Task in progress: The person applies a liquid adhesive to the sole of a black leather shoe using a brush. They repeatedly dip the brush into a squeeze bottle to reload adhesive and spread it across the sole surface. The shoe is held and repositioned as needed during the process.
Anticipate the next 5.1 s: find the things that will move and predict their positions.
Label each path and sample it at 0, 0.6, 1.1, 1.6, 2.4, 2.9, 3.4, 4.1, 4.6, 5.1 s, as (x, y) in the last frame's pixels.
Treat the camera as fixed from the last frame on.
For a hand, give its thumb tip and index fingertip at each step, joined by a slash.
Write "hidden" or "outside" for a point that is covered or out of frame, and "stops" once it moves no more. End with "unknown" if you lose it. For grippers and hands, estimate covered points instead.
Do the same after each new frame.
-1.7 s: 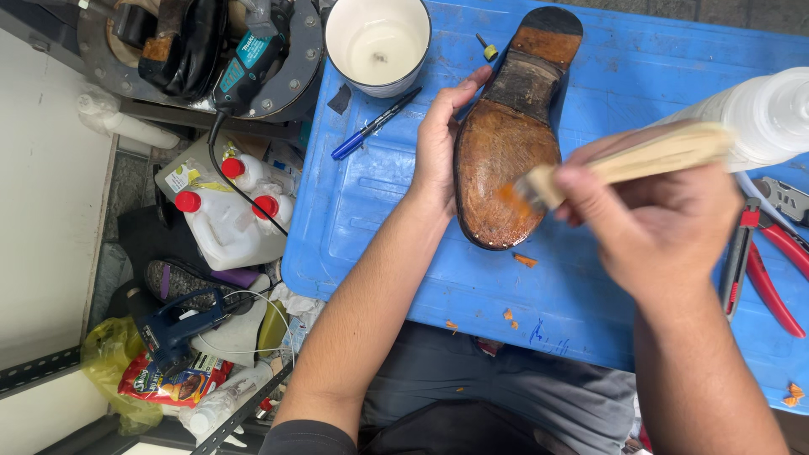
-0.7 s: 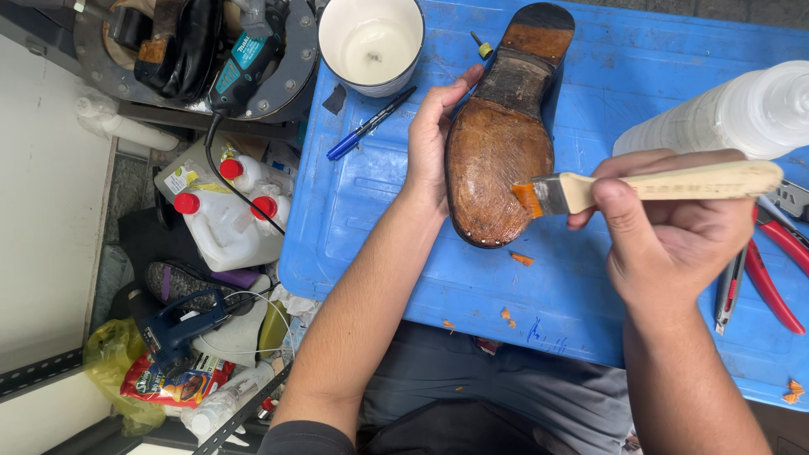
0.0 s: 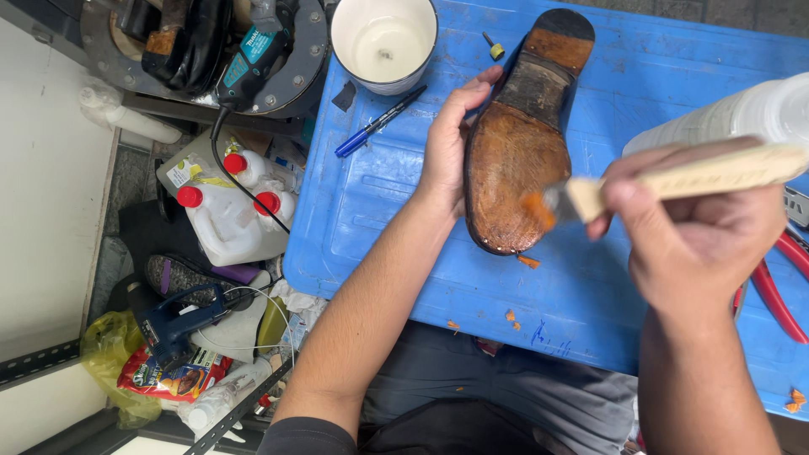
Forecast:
black leather loafer with brown sole: (527, 131) (529, 135) (529, 150) (519, 144) (532, 142) (530, 142) (528, 152) (505, 102) (489, 98) (489, 94)
wooden-handled brush: (664, 183) (637, 180) (661, 217) (622, 249) (618, 260) (625, 262) (627, 266) (632, 266) (626, 264) (613, 234)
left hand: (477, 86)/(506, 67) (485, 91)/(511, 69) (512, 109)/(528, 73) (535, 132)/(527, 77) (514, 115)/(521, 67) (483, 100)/(514, 65) (503, 107)/(532, 70) (582, 92)/(554, 90) (534, 139)/(527, 130) (509, 165)/(538, 135)
right hand: (598, 184)/(617, 178) (591, 173)/(613, 167) (653, 210)/(658, 207) (616, 240)/(601, 236) (603, 251)/(579, 229) (612, 255)/(589, 227) (615, 255)/(592, 230) (626, 254)/(598, 231) (623, 242)/(595, 229) (644, 214)/(631, 204)

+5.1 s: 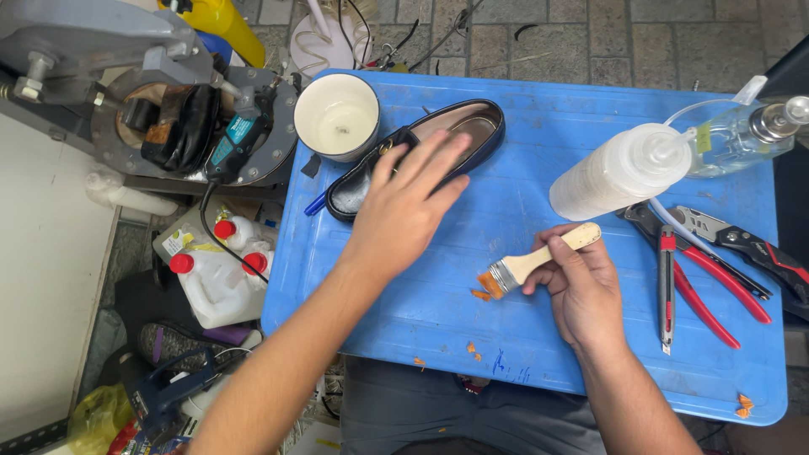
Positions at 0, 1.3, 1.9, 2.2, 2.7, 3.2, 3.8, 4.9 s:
black leather loafer with brown sole: (415, 154) (417, 192) (425, 293) (443, 237) (464, 163) (456, 163) (462, 173) (466, 173)
wooden-handled brush: (540, 259) (495, 289) (575, 269) (575, 267) (560, 257) (612, 288) (549, 244) (605, 226)
translucent white squeeze bottle: (621, 173) (621, 173) (621, 173) (621, 173) (621, 173) (621, 173) (621, 173) (601, 176)
left hand: (440, 208)/(457, 183) (377, 140)/(429, 167) (411, 230)/(443, 274) (381, 212)/(432, 225) (483, 197)/(455, 153) (467, 190)/(453, 157) (472, 195)/(443, 154) (474, 196)/(441, 153)
right hand: (560, 240)/(549, 233) (512, 290)/(515, 282) (499, 315)/(558, 279) (489, 303)/(539, 263) (482, 273)/(534, 258) (576, 254)/(551, 270) (495, 238)/(511, 217) (655, 175)/(608, 158)

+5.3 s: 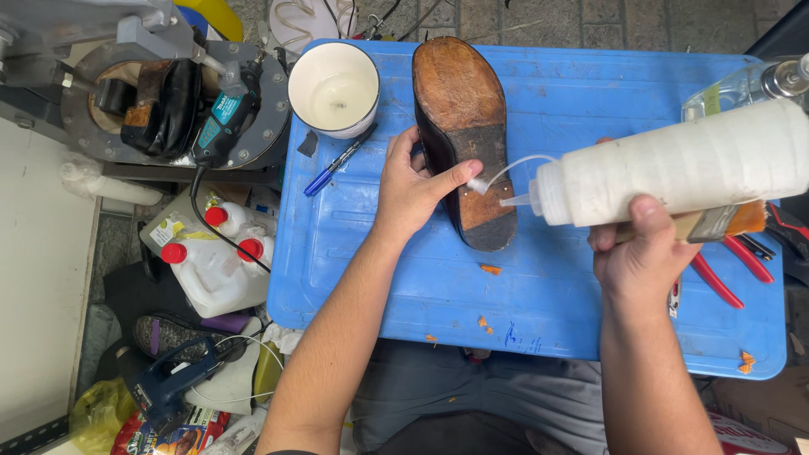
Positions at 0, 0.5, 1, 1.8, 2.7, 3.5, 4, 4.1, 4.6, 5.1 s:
wooden-handled brush: (683, 229) (656, 229) (634, 235) (655, 218) (601, 207) (631, 195) (561, 182) (552, 181) (577, 176) (567, 201)
translucent white squeeze bottle: (670, 167) (646, 167) (619, 179) (640, 168) (631, 123) stops
left hand: (473, 164)/(436, 125) (472, 164)/(412, 146) (472, 164)/(414, 148) (472, 163)/(419, 151) stops
right hand: (641, 195)/(641, 156) (604, 193)/(668, 148) (586, 205)/(619, 165) (649, 178)/(619, 173) (658, 155)/(576, 169) (660, 193)/(656, 183) (558, 190)/(578, 178) (545, 190)/(567, 171) (561, 176)/(579, 164) (562, 203)/(580, 184)

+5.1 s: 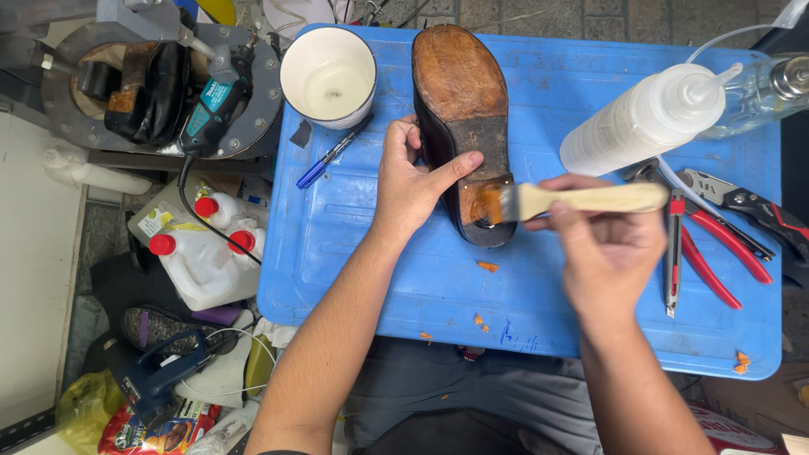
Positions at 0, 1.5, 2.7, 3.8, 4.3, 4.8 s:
wooden-handled brush: (573, 201) (573, 261) (563, 253) (596, 255) (566, 280) (591, 252)
left hand: (475, 157)/(424, 142) (484, 158)/(428, 144) (485, 155)/(421, 148) (499, 181)/(422, 163) (498, 184)/(419, 169) (502, 188)/(420, 171)
right hand: (567, 202)/(587, 183) (569, 261)/(562, 255) (546, 245)/(557, 238) (563, 247)/(595, 242) (553, 259)/(581, 249) (571, 256)/(595, 252)

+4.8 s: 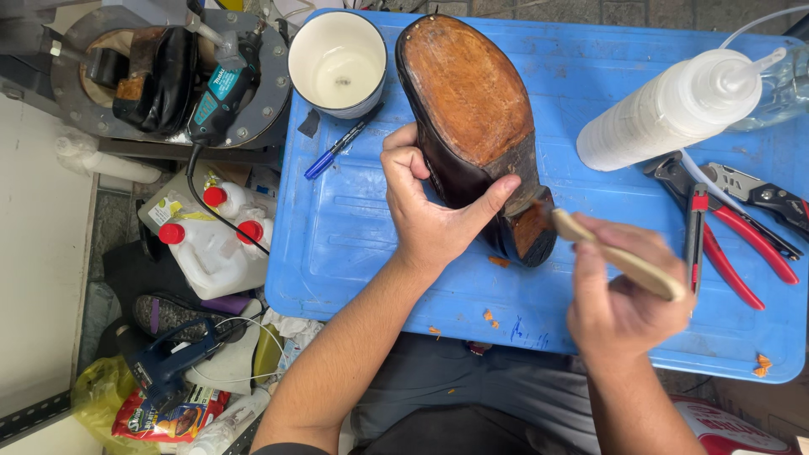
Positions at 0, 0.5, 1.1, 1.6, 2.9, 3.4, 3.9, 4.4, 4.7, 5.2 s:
wooden-handled brush: (607, 250) (587, 274) (591, 291) (592, 249) (639, 244) (665, 269) (612, 214) (633, 213) (647, 230) (618, 270)
left hand: (512, 182)/(425, 164) (513, 185)/(424, 167) (515, 190)/(428, 167) (518, 197)/(433, 174) (509, 185)/(426, 165) (500, 178)/(422, 156) (493, 172)/(421, 152) (492, 170)/(421, 154) (494, 167)/(421, 152) (500, 171)/(424, 158)
right hand: (585, 253)/(611, 250) (556, 256)/(574, 250) (579, 285)/(599, 277) (580, 262)/(595, 270) (630, 271)/(616, 235) (624, 270)/(617, 259) (612, 210)/(626, 204) (619, 206)/(632, 204) (622, 215)/(643, 216) (591, 256)/(614, 257)

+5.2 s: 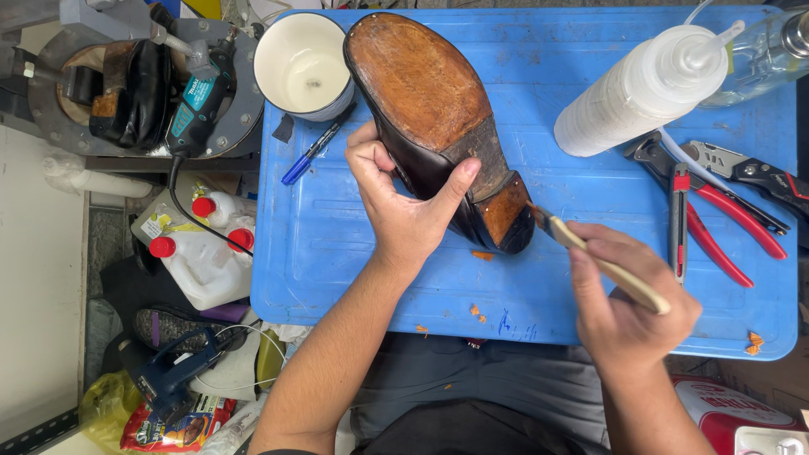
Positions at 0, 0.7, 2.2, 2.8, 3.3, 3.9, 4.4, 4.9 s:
black leather loafer with brown sole: (437, 131) (438, 132) (414, 144) (381, 271) (262, 255) (257, 241) stops
wooden-handled brush: (597, 259) (595, 288) (613, 253) (465, 271) (322, 256) (307, 241) stops
black leather loafer with brown sole: (131, 94) (131, 94) (131, 94) (131, 94) (131, 94) (99, 93) (97, 90) (88, 94)
left hand: (474, 166)/(396, 159) (470, 167)/(394, 159) (442, 171)/(367, 164) (341, 285)/(306, 235) (165, 218)/(138, 235) (149, 132)/(52, 155) (146, 125)/(48, 143) (138, 133)/(43, 149)
right hand: (569, 247)/(591, 246) (574, 272)/(596, 271) (645, 221)/(623, 241) (442, 265)/(449, 266) (296, 251)/(316, 240) (284, 236)/(302, 227) stops

